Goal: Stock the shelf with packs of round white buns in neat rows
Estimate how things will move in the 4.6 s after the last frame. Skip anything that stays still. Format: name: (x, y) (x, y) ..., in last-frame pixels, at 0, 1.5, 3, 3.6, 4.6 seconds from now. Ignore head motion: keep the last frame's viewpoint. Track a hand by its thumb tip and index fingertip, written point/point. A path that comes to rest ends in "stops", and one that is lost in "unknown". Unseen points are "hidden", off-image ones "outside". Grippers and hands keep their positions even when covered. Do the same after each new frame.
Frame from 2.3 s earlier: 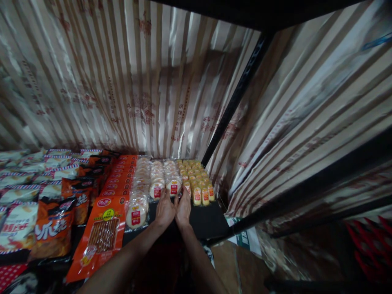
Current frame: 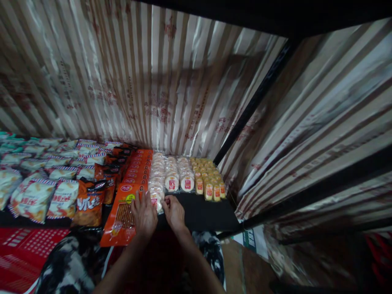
round white bun pack with red label: (156, 201) (178, 199) (173, 190) stops
left hand: (152, 204)/(149, 192) (174, 205)/(174, 192) (175, 206)/(177, 193) stops
right hand: (164, 201)/(164, 200) (183, 201)/(183, 198) (180, 193)/(179, 188) stops

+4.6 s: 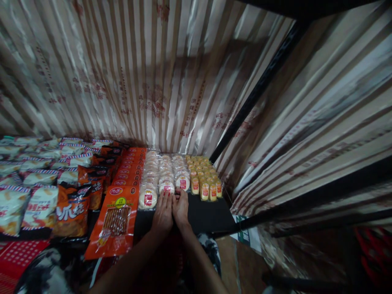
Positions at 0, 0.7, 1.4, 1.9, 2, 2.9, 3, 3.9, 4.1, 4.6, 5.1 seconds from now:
round white bun pack with red label: (148, 198) (148, 197) (150, 199) (171, 196) (176, 196) (185, 190) (184, 189) (183, 185) stops
left hand: (168, 207)/(172, 194) (149, 211)/(149, 196) (148, 211)/(149, 196) (168, 212)/(172, 196) (172, 211)/(177, 196) (181, 202)/(186, 189) (181, 203)/(186, 189) (156, 197)/(163, 189) (155, 197)/(157, 185) (154, 186)/(157, 174) (156, 185)/(157, 174)
right hand: (175, 195)/(175, 190) (157, 200)/(156, 196) (156, 201)/(156, 199) (178, 198)/(176, 195) (182, 197)/(181, 195) (191, 191)/(190, 189) (190, 191)/(190, 189) (187, 193)/(190, 187) (183, 182)/(183, 176) (153, 158)/(154, 152) (146, 153)/(148, 149)

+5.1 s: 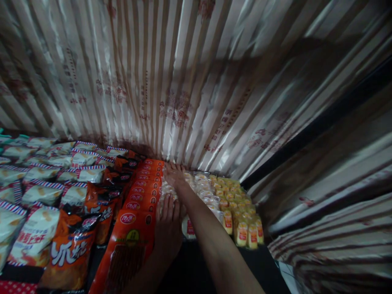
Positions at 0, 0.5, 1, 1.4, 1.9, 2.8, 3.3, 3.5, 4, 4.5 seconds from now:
left hand: (177, 217)/(179, 202) (178, 221)/(178, 206) (178, 223)/(177, 208) (176, 219)/(175, 206) (176, 221)/(176, 206) (202, 236)/(201, 217) (198, 239)/(200, 220) (198, 240)/(199, 222) (199, 237)/(200, 221) (218, 249)/(227, 234)

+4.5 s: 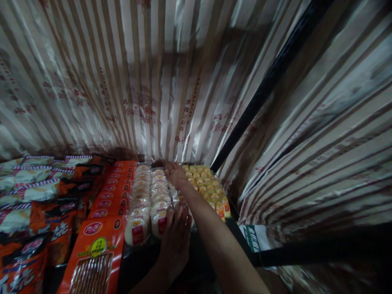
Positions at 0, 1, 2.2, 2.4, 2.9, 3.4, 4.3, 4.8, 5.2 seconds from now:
left hand: (187, 231)/(193, 216) (190, 233)/(193, 217) (188, 234)/(193, 219) (186, 234)/(193, 219) (187, 235)/(191, 222) (185, 235)/(191, 219) (151, 237)/(148, 216) (153, 231)/(146, 213) (151, 233)/(148, 214)
right hand: (167, 170)/(168, 164) (168, 173)/(169, 167) (168, 173)/(169, 168) (168, 171)/(169, 167) (183, 194)/(180, 183) (186, 209)/(180, 198) (149, 206)/(150, 192) (132, 174)/(136, 165) (130, 170)/(136, 163)

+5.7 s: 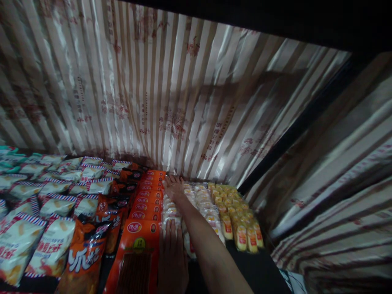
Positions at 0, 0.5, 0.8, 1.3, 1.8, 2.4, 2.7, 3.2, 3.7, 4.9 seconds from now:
left hand: (188, 254)/(184, 238) (187, 260)/(184, 245) (183, 249)/(183, 230) (182, 250)/(185, 228) (180, 252)/(182, 232) (182, 258)/(181, 237) (190, 273)/(185, 248) (194, 279)/(194, 256) (199, 275)/(198, 251) (186, 278)/(181, 253)
right hand: (164, 181)/(166, 177) (164, 183)/(166, 178) (163, 182)/(165, 176) (160, 192)/(163, 184) (165, 200)/(166, 191) (167, 206)/(168, 195) (193, 226)/(193, 210) (198, 249)/(200, 230) (200, 248)/(206, 229) (192, 258)/(194, 237)

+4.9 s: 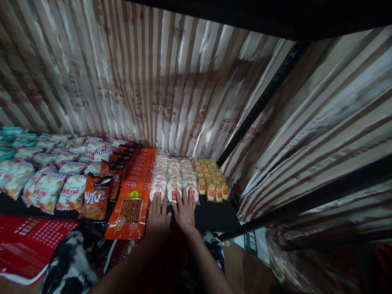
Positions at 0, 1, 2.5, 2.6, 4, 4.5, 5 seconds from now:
left hand: (168, 212)/(166, 198) (163, 214)/(160, 201) (161, 178)/(161, 169) (162, 177)/(162, 169) (156, 156)/(156, 152) unknown
right hand: (174, 203)/(177, 191) (160, 192)/(159, 184) (163, 171)/(162, 164) (163, 169)/(162, 162) (170, 156)/(168, 152) (168, 153)/(167, 154) (169, 152)/(168, 152)

